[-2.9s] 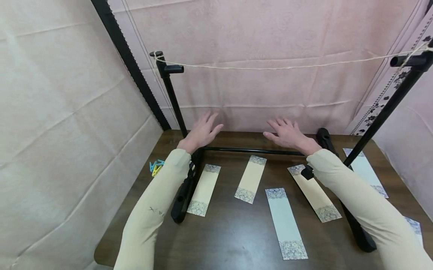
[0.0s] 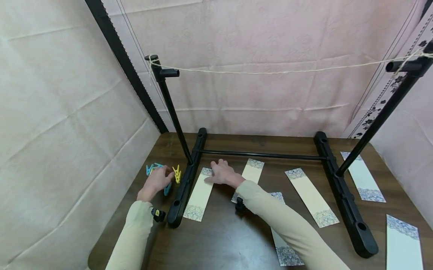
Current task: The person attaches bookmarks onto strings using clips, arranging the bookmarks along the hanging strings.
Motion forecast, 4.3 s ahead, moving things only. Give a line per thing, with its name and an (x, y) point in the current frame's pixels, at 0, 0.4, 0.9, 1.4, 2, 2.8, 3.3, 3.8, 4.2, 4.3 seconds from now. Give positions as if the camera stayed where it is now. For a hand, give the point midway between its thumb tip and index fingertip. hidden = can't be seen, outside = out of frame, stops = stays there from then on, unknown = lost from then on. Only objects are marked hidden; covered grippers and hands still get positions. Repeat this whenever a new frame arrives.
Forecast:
cream bookmark with patterned ends: (199, 194) (199, 195) (199, 196) (200, 195) (208, 185) (212, 176) (212, 168) (211, 160) (209, 153) (209, 151)
light blue clip: (167, 190) (167, 191) (166, 193) (167, 186) (169, 176) (172, 160) (176, 148) (179, 133) (183, 126) (183, 123)
left hand: (171, 173) (171, 180) (169, 184) (169, 179) (171, 165) (174, 151) (175, 138) (177, 124) (180, 118) (180, 116)
right hand: (207, 173) (208, 178) (208, 172) (210, 171) (213, 157) (216, 149) (214, 141) (213, 133) (212, 127) (210, 125)

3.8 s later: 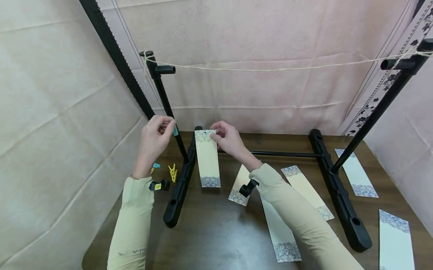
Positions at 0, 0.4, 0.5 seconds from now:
cream bookmark with patterned ends: (208, 158) (207, 151) (206, 149)
light blue clip: (175, 131) (179, 124) (179, 121)
left hand: (173, 123) (176, 116) (176, 114)
right hand: (209, 132) (208, 125) (207, 123)

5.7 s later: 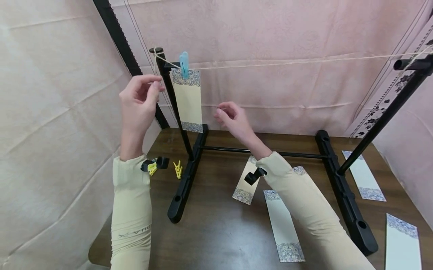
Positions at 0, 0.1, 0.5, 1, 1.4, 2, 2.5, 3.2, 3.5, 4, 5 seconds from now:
yellow clip: (179, 173) (179, 173) (179, 173) (179, 173) (179, 173) (179, 173) (179, 173) (180, 171) (179, 169) (179, 167) (172, 162)
left hand: (158, 80) (157, 86) (158, 106) (160, 124) (163, 136) (170, 151) (174, 163) (181, 167) (179, 167) (178, 166) (173, 154)
right hand: (215, 110) (217, 113) (227, 127) (236, 140) (242, 148) (249, 158) (255, 163) (254, 165) (255, 167) (255, 167) (252, 155)

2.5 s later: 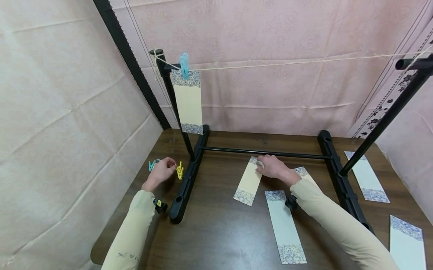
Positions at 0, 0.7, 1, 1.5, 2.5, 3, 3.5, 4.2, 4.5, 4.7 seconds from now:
cream bookmark with patterned ends: (250, 181) (246, 186) (245, 187) (245, 187) (245, 181) (247, 177) (246, 172) (242, 157) (242, 150) (241, 147)
yellow clip: (180, 174) (180, 173) (179, 172) (179, 169) (172, 164) (174, 157) (176, 152) (179, 135) (184, 125) (188, 120)
left hand: (174, 165) (180, 169) (179, 169) (178, 168) (173, 156) (172, 148) (175, 141) (177, 125) (181, 116) (185, 110)
right hand: (255, 164) (255, 166) (256, 169) (256, 168) (253, 157) (251, 151) (249, 147) (247, 131) (246, 123) (244, 119)

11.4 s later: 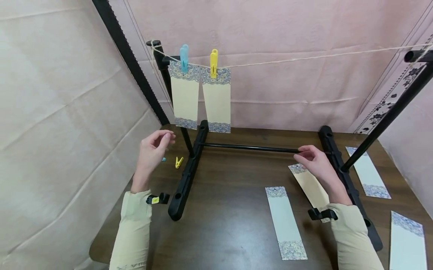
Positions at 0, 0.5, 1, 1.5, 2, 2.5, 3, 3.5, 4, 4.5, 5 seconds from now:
cream bookmark with patterned ends: (313, 190) (313, 190) (313, 190) (314, 192) (313, 192) (311, 193) (313, 189) (313, 188) (311, 184) (305, 178) (301, 173)
yellow clip: (179, 163) (179, 163) (179, 163) (178, 164) (179, 160) (174, 161) (172, 155) (171, 153) (172, 149) (171, 141) (175, 132)
left hand: (170, 134) (170, 143) (175, 150) (180, 156) (179, 160) (172, 162) (171, 157) (168, 151) (169, 146) (167, 138) (171, 126)
right hand: (294, 153) (300, 160) (303, 167) (304, 173) (305, 176) (304, 178) (304, 173) (303, 170) (300, 166) (298, 161) (298, 156)

